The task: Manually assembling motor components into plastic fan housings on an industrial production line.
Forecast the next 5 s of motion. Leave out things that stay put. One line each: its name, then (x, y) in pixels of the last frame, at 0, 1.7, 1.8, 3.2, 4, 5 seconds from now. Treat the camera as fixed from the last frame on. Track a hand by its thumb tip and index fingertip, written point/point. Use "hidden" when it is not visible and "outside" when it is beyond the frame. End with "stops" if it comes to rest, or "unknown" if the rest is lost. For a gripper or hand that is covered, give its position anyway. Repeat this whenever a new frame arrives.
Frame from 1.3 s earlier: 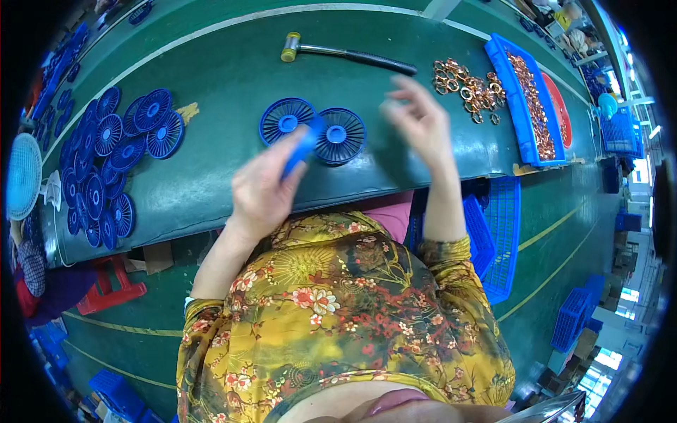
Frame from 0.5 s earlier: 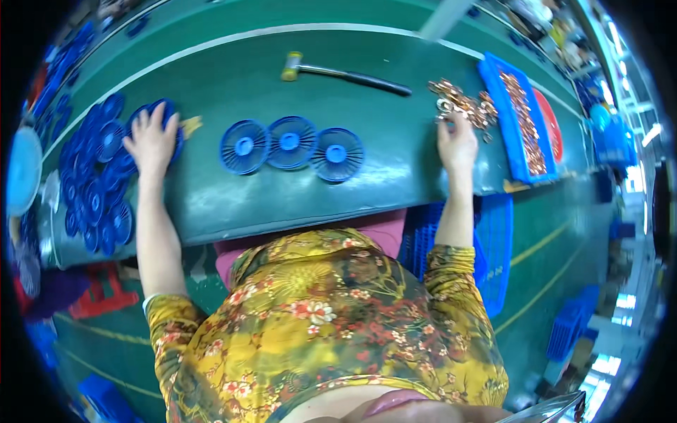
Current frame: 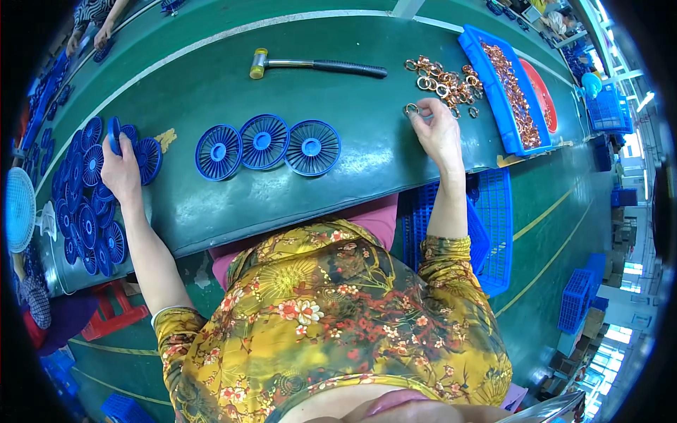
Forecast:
round blue fan grille: (114, 136) (388, 169) (391, 163) (365, 132) stops
round blue fan grille: (148, 161) (148, 161) (148, 161) (145, 163) (266, 148) (287, 193)
shiny copper ring: hidden (428, 103) (427, 103) (378, 117) (275, 150) hidden
left hand: (124, 133)/(114, 131) (364, 188)/(375, 154) (374, 184)/(392, 157) (161, 148)/(138, 140) (258, 156)/(253, 142) (283, 187)/(278, 151)
right hand: (416, 115)/(420, 106) (407, 104)/(414, 99) (413, 104)/(422, 103) (374, 129)/(381, 124) (281, 166)/(284, 160) (294, 204)/(280, 179)

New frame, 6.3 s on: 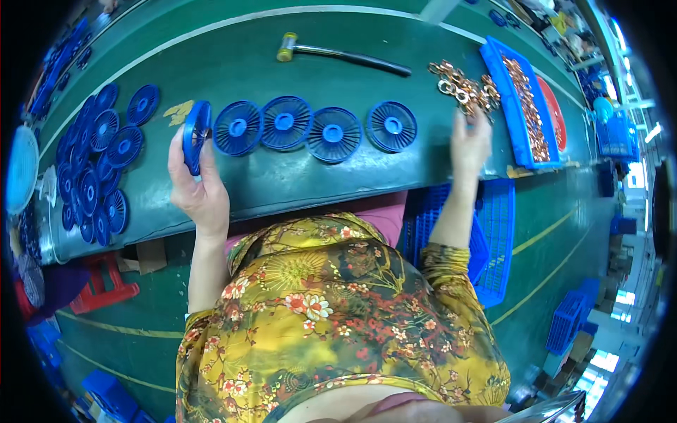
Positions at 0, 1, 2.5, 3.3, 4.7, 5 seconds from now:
round blue fan grille: (125, 147) (109, 141) (309, 161) (173, 138) (169, 147) (169, 147)
round blue fan grille: (143, 105) (143, 105) (143, 105) (143, 105) (315, 128) (309, 126)
shiny copper ring: hidden (452, 115) (320, 168) hidden hidden hidden
shiny copper ring: hidden hidden hidden hidden (337, 134) (325, 143)
left hand: (209, 144)/(189, 126) (115, 141)/(108, 139) (312, 164)/(306, 134) (184, 151)/(174, 134) (288, 115)/(303, 109) (306, 143)/(299, 127)
right hand: (455, 114)/(470, 107) (446, 122)/(451, 121) (327, 162)/(317, 130) (458, 109)/(465, 116) (330, 148)/(341, 143) (314, 132)/(324, 133)

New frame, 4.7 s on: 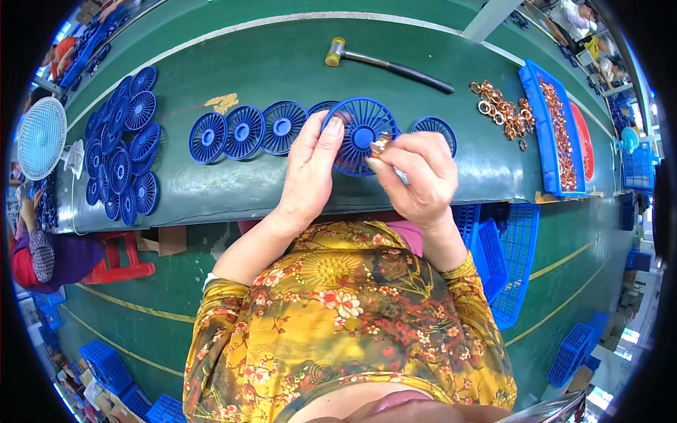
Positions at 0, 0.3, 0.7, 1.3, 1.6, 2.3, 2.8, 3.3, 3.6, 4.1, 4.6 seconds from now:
mallet with yellow head and black grip: (389, 67) (389, 67) (389, 67) (389, 67) (389, 66) (479, 171) (491, 178) (475, 175) (420, 171) (381, 156) (396, 141)
round blue fan grille: (375, 136) (375, 136) (375, 136) (375, 136) (375, 136) (375, 136) (375, 136) (394, 139) (394, 129) stops
round blue fan grille: (324, 113) (324, 113) (324, 113) (324, 113) (324, 113) (324, 113) (324, 113) (324, 113) (324, 113) (343, 126) (355, 73)
round blue fan grille: (361, 136) (353, 134) (356, 162) (342, 218) (178, 156) (183, 160) stops
shiny copper ring: (381, 145) (368, 153) (352, 163) hidden hidden hidden hidden hidden hidden hidden hidden
left hand: (335, 121)/(348, 116) (347, 150)/(342, 133) (350, 163)/(354, 129) (335, 219)/(342, 198) (192, 161)/(176, 147) (422, 172)/(433, 112) (430, 166)/(436, 94) (389, 171)/(407, 93) (383, 169)/(388, 80) (339, 157)/(339, 72) (303, 152)/(298, 72)
right hand: (373, 158)/(385, 154) (357, 140)/(367, 142) (357, 165)/(354, 144) (348, 217)/(340, 175) (404, 84)/(411, 64) (486, 192)/(482, 181) (485, 208)/(489, 182) (471, 206)/(474, 179) (444, 199)/(442, 173) (410, 178)/(404, 151) (419, 175)/(412, 147)

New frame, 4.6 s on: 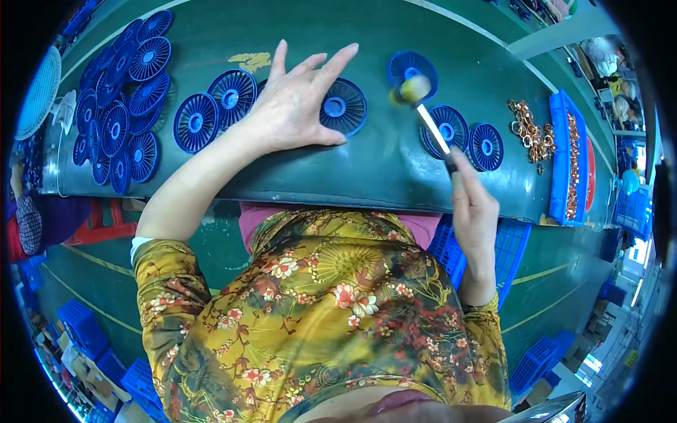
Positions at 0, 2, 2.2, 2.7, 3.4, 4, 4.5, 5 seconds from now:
mallet with yellow head and black grip: (442, 146) (233, 152) (216, 149) (427, 157) outside (411, 1) (476, 117) (491, 145)
round blue fan grille: (335, 107) (381, 25) (381, 25) (381, 25) hidden hidden hidden hidden
round blue fan grille: (196, 123) (213, 133) (213, 138) (212, 143) hidden hidden hidden hidden
round blue fan grille: hidden hidden hidden hidden hidden hidden (232, 30) (248, 78)
round blue fan grille: hidden hidden hidden hidden hidden hidden (202, 11) (242, 44)
left hand: (335, 133)/(352, 47) (242, 153)/(186, 87) (243, 154)/(178, 91) (215, 153)/(214, 119) outside outside outside (264, 95)/(264, 70)
right hand: (453, 182)/(453, 154) (297, 163)/(281, 141) (289, 150)/(275, 129) (427, 176)/(446, 173) outside (416, 18)/(428, 21) (475, 132)/(486, 124) (504, 132)/(511, 133)

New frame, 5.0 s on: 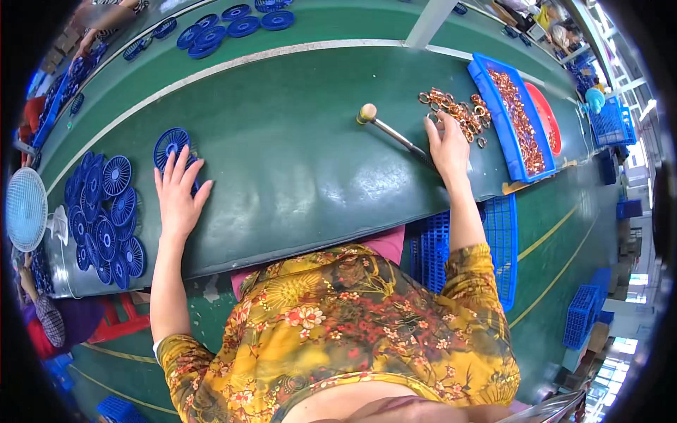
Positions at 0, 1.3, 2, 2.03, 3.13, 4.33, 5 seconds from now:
round blue fan grille: hidden (242, 159) (301, 174) (304, 174) (313, 171) (304, 172) (304, 172)
round blue fan grille: (187, 174) (165, 209) (165, 209) (165, 209) (165, 209) (272, 181) (290, 205)
round blue fan grille: (172, 149) (173, 183) stops
shiny copper ring: hidden (376, 137) (316, 174) (319, 171) hidden hidden hidden
shiny copper ring: hidden hidden hidden hidden hidden (314, 191) (284, 201)
left hand: (206, 182)/(198, 162) (243, 170)/(229, 162) (301, 190)/(287, 170) (299, 188)/(287, 169) (311, 191)/(319, 166) (239, 173)/(249, 174) (276, 197)/(281, 166)
right hand: (426, 124)/(435, 121) (377, 145)/(382, 143) (318, 185)/(320, 182) (319, 184)/(322, 181) (425, 103)/(433, 106) (313, 199)/(321, 191) (295, 212)/(286, 188)

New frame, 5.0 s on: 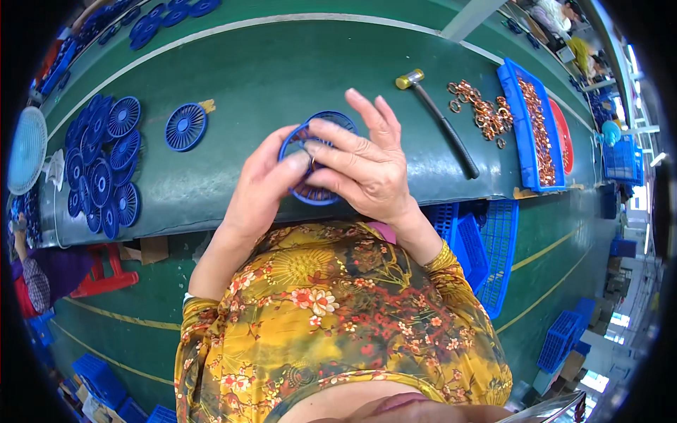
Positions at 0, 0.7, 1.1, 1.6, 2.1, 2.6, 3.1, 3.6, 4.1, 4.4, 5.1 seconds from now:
round blue fan grille: (313, 166) (302, 143) (318, 148) (322, 158) (330, 200) (335, 177) (255, 126) (257, 132) stops
round blue fan grille: (185, 127) (185, 127) (185, 127) (185, 127) (185, 127) (185, 127) (185, 127) (190, 121) (190, 139) (301, 137) (331, 145)
shiny copper ring: (308, 161) (310, 149) (322, 154) (322, 158) (330, 173) (339, 190) hidden hidden hidden hidden hidden
shiny copper ring: hidden hidden hidden hidden hidden hidden hidden hidden (450, 102) (386, 134) (339, 147)
left hand: (301, 154)/(309, 125) (304, 149)/(293, 115) (317, 152)/(308, 122) (305, 149)/(312, 135) (326, 184)/(332, 163) (332, 189)/(325, 149) (262, 140)/(249, 115) (203, 119)/(175, 103) (192, 135)/(178, 138) (276, 124)/(279, 128) (322, 157)/(314, 131)
right hand: (317, 174)/(314, 147) (442, 96)/(446, 86) (328, 144)/(328, 130) (320, 168)/(329, 145) (332, 216)/(331, 192) (343, 181)/(338, 143) (444, 97)/(455, 96) (457, 103)/(467, 107) (447, 111)/(450, 108) (385, 146)/(392, 142) (340, 159)/(348, 137)

